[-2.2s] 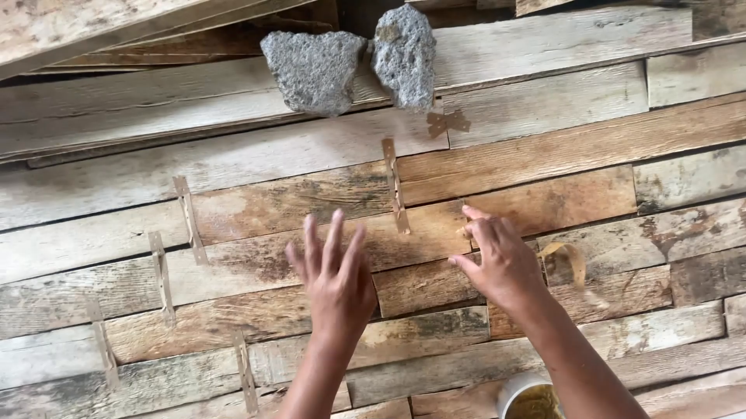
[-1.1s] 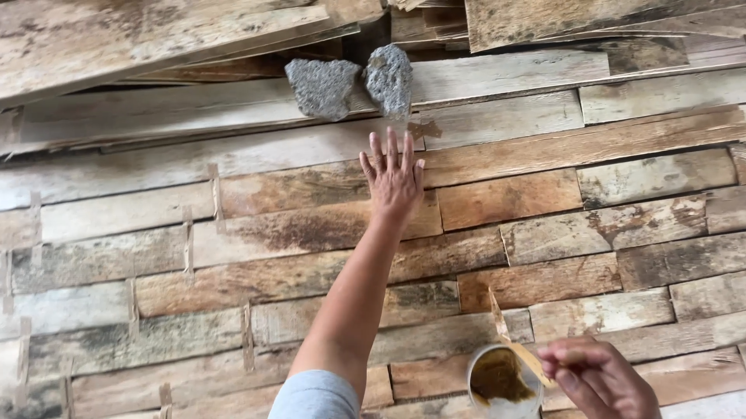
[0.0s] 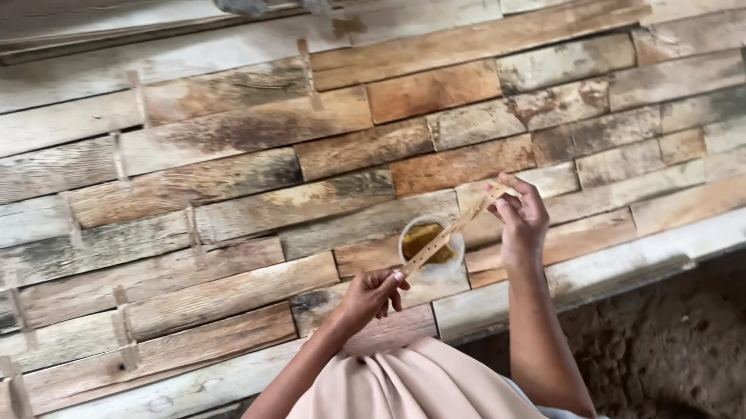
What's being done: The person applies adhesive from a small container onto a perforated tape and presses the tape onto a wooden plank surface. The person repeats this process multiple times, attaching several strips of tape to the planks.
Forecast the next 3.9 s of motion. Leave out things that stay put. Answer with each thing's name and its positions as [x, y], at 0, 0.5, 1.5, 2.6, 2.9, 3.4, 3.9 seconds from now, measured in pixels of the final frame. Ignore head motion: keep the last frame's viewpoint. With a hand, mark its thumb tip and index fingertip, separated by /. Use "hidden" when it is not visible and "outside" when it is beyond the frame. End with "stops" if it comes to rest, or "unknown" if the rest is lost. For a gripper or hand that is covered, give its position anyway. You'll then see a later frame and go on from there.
brown perforated tape strip: [452, 228] [433, 242] [397, 295] [333, 159] [314, 157] [297, 171] [297, 176]
left hand: [401, 273]/[408, 286] [412, 269]/[417, 285] [378, 342]/[380, 380] [288, 179]/[271, 133] [279, 163]/[267, 125] [272, 161]/[283, 127] [273, 163]/[290, 129]
right hand: [497, 201]/[504, 182] [542, 200]/[553, 174] [430, 274]/[408, 242] [338, 163]/[335, 165] [312, 152]/[311, 155] [298, 169]/[301, 178] [298, 175]/[300, 183]

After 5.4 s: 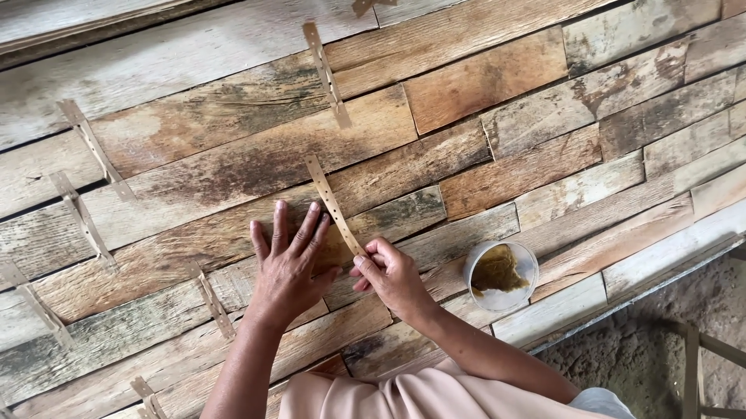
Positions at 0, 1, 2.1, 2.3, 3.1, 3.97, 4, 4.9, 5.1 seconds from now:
brown perforated tape strip: [340, 221] [344, 236] [345, 240] [345, 243] [341, 245] [389, 168] [386, 162] [349, 145] [345, 160]
left hand: [336, 275]/[331, 217] [328, 185]/[324, 160] [339, 215]/[335, 184] [342, 220]/[336, 185] [350, 241]/[335, 187] [353, 241]/[312, 176] [352, 239]/[308, 175] stops
right hand: [357, 259]/[360, 259] [354, 253]/[354, 261] [350, 254]/[349, 262] [349, 253]/[348, 262] [341, 252]/[339, 262] [351, 198]/[384, 174] [342, 199]/[384, 168] [318, 207]/[352, 153] [333, 222]/[354, 168]

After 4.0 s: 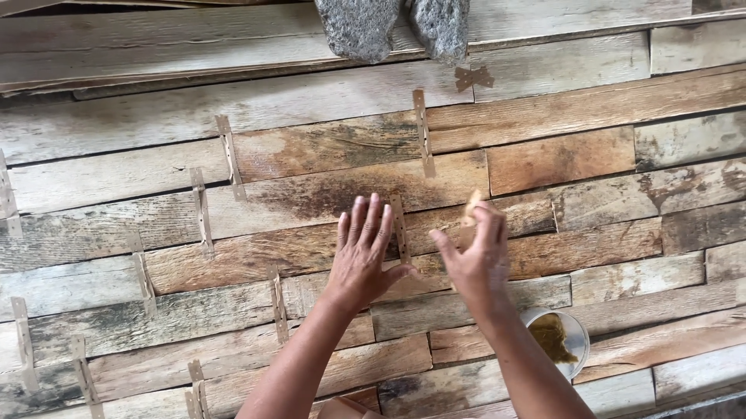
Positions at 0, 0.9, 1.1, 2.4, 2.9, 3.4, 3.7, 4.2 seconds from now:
brown perforated tape strip: [472, 209] [430, 189] [423, 201] [432, 188] [428, 204] [459, 249] [473, 401] [590, 363]
left hand: [416, 272]/[390, 208] [411, 276]/[386, 207] [410, 276]/[386, 207] [413, 277]/[387, 209] [410, 276]/[386, 208] [418, 278]/[404, 229] [454, 361]/[456, 361] [548, 364]/[532, 342]
right hand: [427, 234]/[467, 214] [391, 237]/[430, 196] [399, 253]/[430, 210] [391, 229]/[433, 189] [398, 257]/[432, 211] [448, 265]/[450, 264] [446, 371]/[443, 363] [643, 381]/[636, 359]

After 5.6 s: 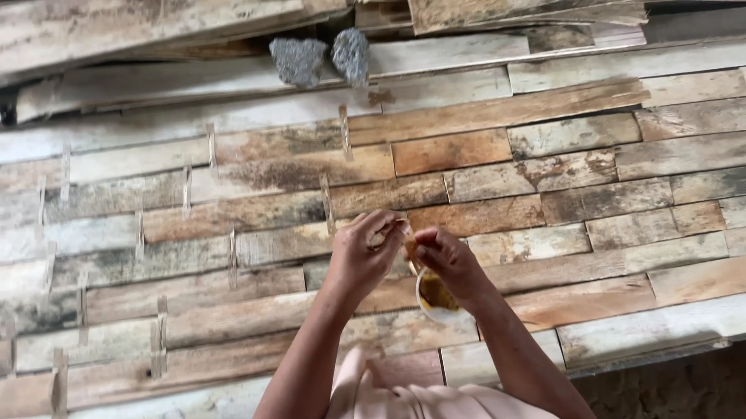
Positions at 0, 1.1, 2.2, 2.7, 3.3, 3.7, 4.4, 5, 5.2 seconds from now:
brown perforated tape strip: [409, 241] [394, 170] [395, 178] [398, 186] [401, 201] [400, 194] [415, 132] [414, 114] [411, 122]
left hand: [403, 231]/[404, 221] [386, 144]/[380, 137] [394, 158]/[387, 138] [394, 165]/[394, 149] [400, 183]/[392, 149] [401, 191]/[393, 147] [401, 196]/[380, 142] stops
right hand: [413, 250]/[409, 237] [396, 182]/[397, 188] [395, 186]/[394, 196] [391, 183]/[392, 193] [395, 188]/[395, 194] [398, 194]/[398, 203] [390, 151]/[416, 137] [385, 132]/[415, 116] [383, 145]/[413, 126]

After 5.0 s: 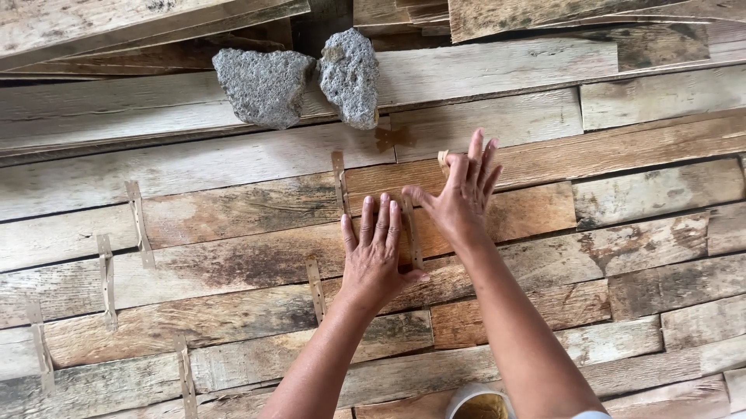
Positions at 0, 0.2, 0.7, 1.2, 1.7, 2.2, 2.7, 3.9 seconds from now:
brown perforated tape strip: [444, 161] [439, 173] [434, 192] [464, 193] [426, 147] [432, 259] outside outside
left hand: [424, 281]/[394, 204] [423, 280]/[395, 203] [421, 281]/[394, 202] [384, 246]/[382, 191] [388, 252]/[380, 199] [381, 272]/[392, 251] outside [474, 418]/[469, 416]
right hand: [402, 188]/[445, 161] [398, 208]/[440, 175] [402, 236]/[438, 200] [440, 205]/[462, 195] [428, 159]/[426, 148] [429, 279]/[431, 262] outside/[423, 414] outside

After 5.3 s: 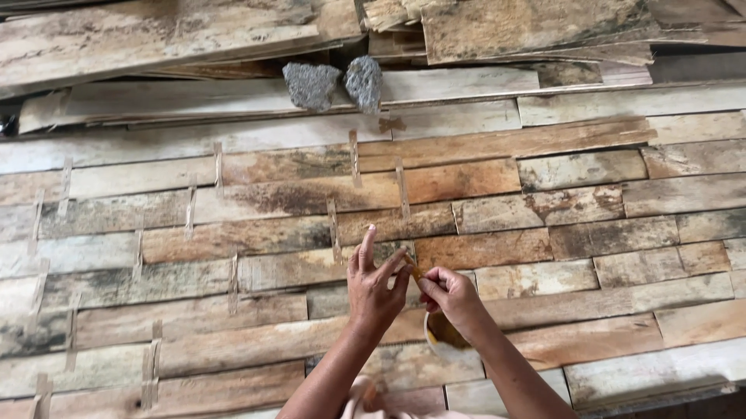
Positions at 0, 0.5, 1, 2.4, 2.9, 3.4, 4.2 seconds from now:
brown perforated tape strip: [415, 272] [399, 133] [395, 130] [397, 136] [385, 125] [391, 129] [393, 134]
left hand: [408, 263]/[405, 249] [371, 163]/[376, 140] [377, 139]/[392, 128] [379, 136]/[390, 126] [378, 141]/[385, 141] [375, 140]/[382, 137] [383, 145]/[390, 122]
right hand: [419, 281]/[419, 287] [399, 142]/[402, 149] [396, 136]/[396, 138] [401, 154]/[399, 157] [389, 124]/[418, 115] [391, 120]/[420, 111] [392, 150]/[416, 130]

